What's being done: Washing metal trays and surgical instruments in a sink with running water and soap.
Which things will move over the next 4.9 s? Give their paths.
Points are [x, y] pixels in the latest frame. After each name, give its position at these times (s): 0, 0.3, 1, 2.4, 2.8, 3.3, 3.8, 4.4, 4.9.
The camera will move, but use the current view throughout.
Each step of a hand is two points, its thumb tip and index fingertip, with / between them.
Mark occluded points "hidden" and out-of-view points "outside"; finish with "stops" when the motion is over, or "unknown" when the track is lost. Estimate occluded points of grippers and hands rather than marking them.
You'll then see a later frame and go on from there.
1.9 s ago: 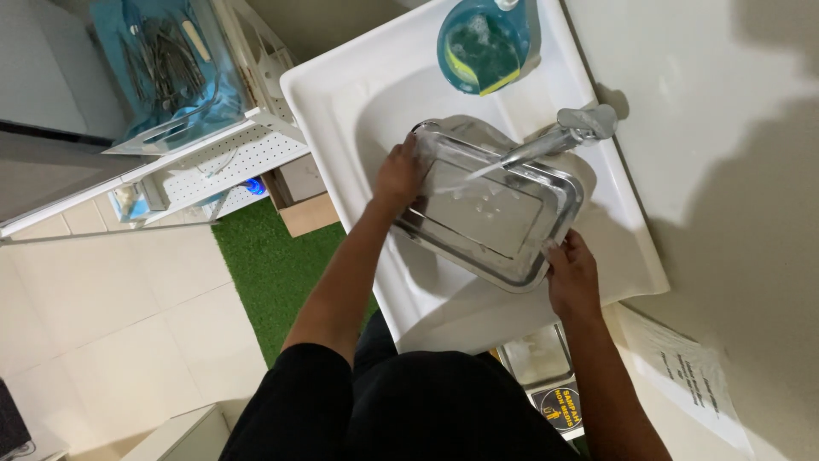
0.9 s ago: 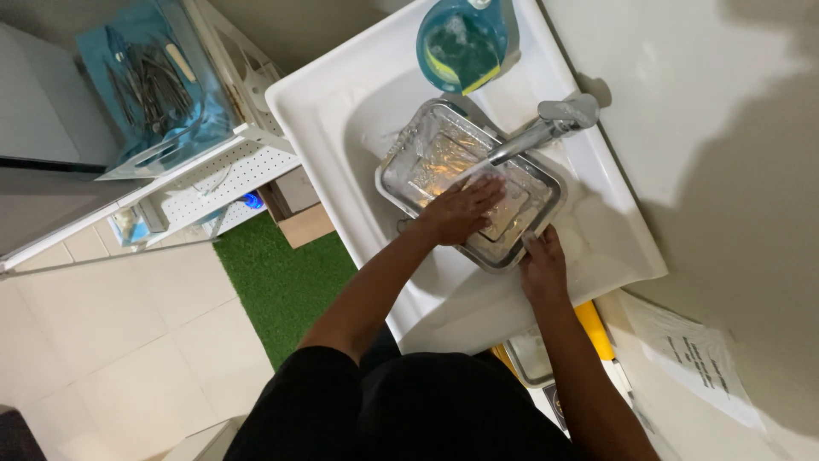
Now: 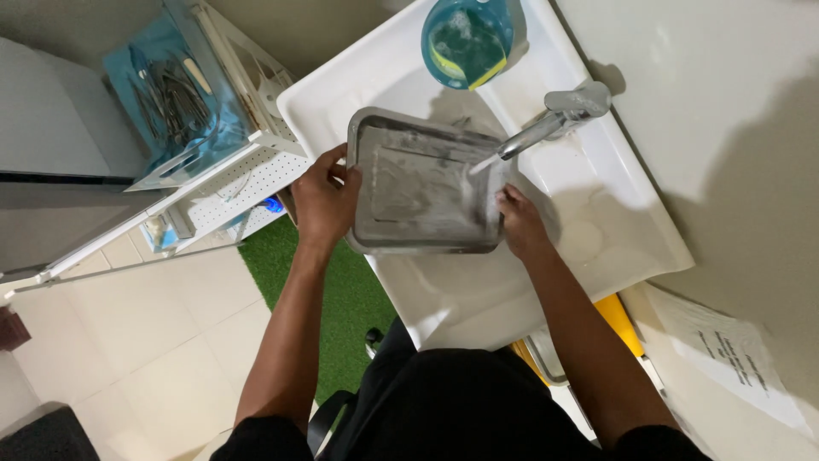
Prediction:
large rectangular stainless steel tray: [427, 183] [425, 202] [480, 183] [443, 174] [423, 186] [408, 190] [403, 187] [430, 179] [462, 187]
left hand: [354, 170]/[345, 147] [346, 180]/[339, 162] [395, 154]/[400, 124] [355, 178]/[355, 149] [334, 189]/[328, 156] [321, 183]/[313, 157] [312, 169]/[307, 144] [341, 170]/[342, 139] [466, 177]/[437, 139]
right hand: [499, 196]/[490, 188] [505, 212]/[505, 204] [544, 229]/[547, 222] [508, 221]/[508, 209] [496, 222]/[497, 217] [479, 211]/[481, 211] [484, 211]/[480, 210] [498, 225]/[498, 220] [514, 245]/[520, 227]

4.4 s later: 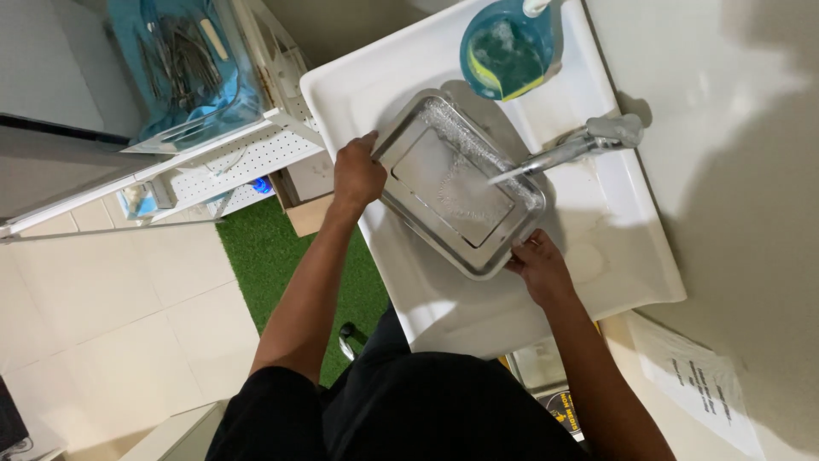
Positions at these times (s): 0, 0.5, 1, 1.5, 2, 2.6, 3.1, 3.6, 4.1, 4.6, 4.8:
large rectangular stainless steel tray: [457, 184] [485, 197] [487, 193] [492, 200] [460, 166] [457, 179] [443, 179] [469, 185] [480, 185] [478, 194] [469, 205]
left hand: [368, 163]/[373, 131] [494, 189]/[469, 145] [521, 230]/[535, 195] [425, 156]/[422, 147] [390, 152]/[383, 140] [380, 148]/[375, 143] [378, 156]/[372, 145] [394, 147]/[391, 137] [424, 199]/[428, 198] [464, 252]/[462, 243] [448, 265]/[442, 259]
right hand: [517, 240]/[516, 235] [530, 262]/[538, 244] [533, 258]/[539, 239] [541, 258]/[544, 238] [524, 206]/[527, 195] [526, 219]/[526, 205] [508, 212]/[502, 203] [529, 235]/[533, 223] [524, 256]/[535, 234] [525, 253]/[583, 229] [477, 245]/[489, 206]

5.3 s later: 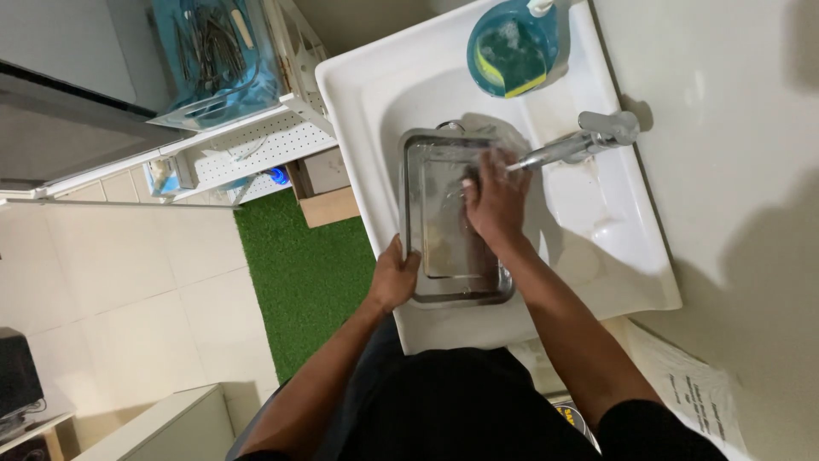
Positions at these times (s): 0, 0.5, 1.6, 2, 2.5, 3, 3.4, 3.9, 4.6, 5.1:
large rectangular stainless steel tray: [457, 216] [467, 213] [529, 268] [485, 267] [461, 251] [429, 247] [429, 239] [439, 236] [455, 216] [442, 178]
left hand: [416, 250]/[415, 232] [432, 251]/[426, 239] [510, 303]/[493, 277] [458, 304]/[445, 278] [435, 281]/[403, 250] [397, 278]/[360, 249] [396, 270]/[366, 243] [407, 265]/[378, 241] [425, 269]/[417, 260] [416, 243]/[407, 236]
right hand: [464, 184]/[474, 156] [499, 202]/[500, 200] [570, 246]/[565, 245] [542, 205]/[583, 173] [535, 200]/[571, 160] [491, 147]/[486, 149] [523, 163]/[509, 163] [510, 189]/[499, 186] [501, 203]/[497, 198] [501, 182]/[498, 188]

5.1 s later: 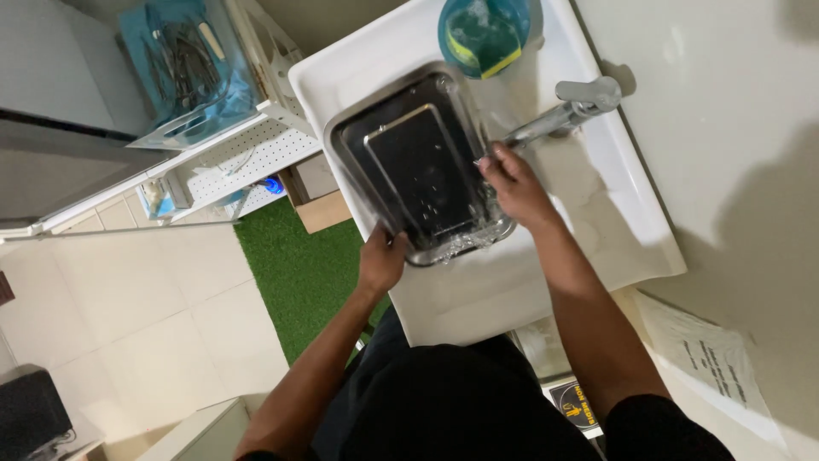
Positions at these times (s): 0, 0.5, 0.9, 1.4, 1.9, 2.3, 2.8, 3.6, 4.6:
large rectangular stainless steel tray: [420, 166] [431, 231] [449, 207] [440, 175] [464, 187] [467, 195] [456, 183] [421, 165] [452, 158]
left hand: [403, 235]/[394, 229] [378, 172]/[424, 190] [395, 200]/[394, 177] [392, 196]/[379, 173] [409, 200]/[410, 182] [410, 200]/[403, 182] [409, 197]/[378, 176] [398, 201]/[384, 181] [411, 194]/[392, 167]
right hand: [479, 164]/[478, 170] [516, 215]/[499, 208] [501, 222]/[509, 190] [516, 207]/[513, 196] [539, 215]/[532, 202] [544, 218]/[535, 205] [538, 211]/[528, 198] [504, 176]/[499, 166] [533, 194]/[539, 172]

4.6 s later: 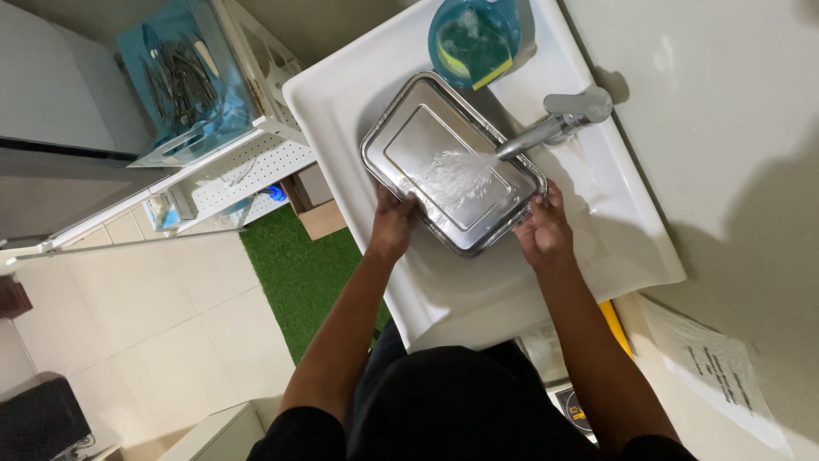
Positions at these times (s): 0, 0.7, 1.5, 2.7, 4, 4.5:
large rectangular stainless steel tray: [452, 164] [470, 179] [426, 166] [495, 206] [390, 219] [386, 242]
left hand: [410, 200]/[392, 173] [510, 222]/[516, 179] [375, 135]/[348, 166] [423, 162]/[421, 146] [326, 239]/[325, 263] [339, 281]/[333, 269]
right hand: [533, 200]/[540, 177] [544, 216]/[553, 201] [515, 166]/[506, 154] [568, 235]/[564, 230] [500, 173]/[496, 168] [477, 214]/[470, 191]

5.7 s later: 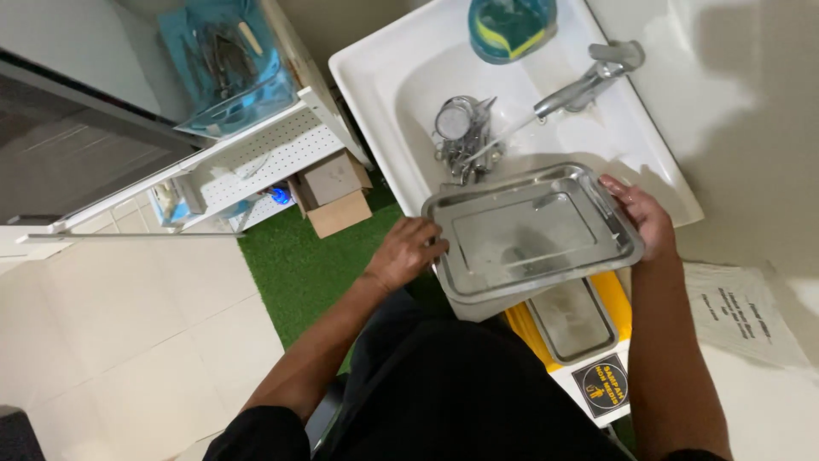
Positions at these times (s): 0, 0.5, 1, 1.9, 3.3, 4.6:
large rectangular stainless steel tray: [531, 233] [557, 236] [541, 218] [525, 178] [452, 127] [520, 92]
left hand: [432, 256]/[443, 245] [466, 250]/[489, 238] [454, 237]/[468, 214] [443, 160]/[455, 143] [390, 123]/[372, 86] [411, 102]/[388, 102]
right hand: [632, 191]/[610, 180] [628, 218]/[637, 195] [612, 194]/[623, 172] [604, 180]/[615, 168] [517, 137]/[531, 117] [622, 136]/[640, 105]

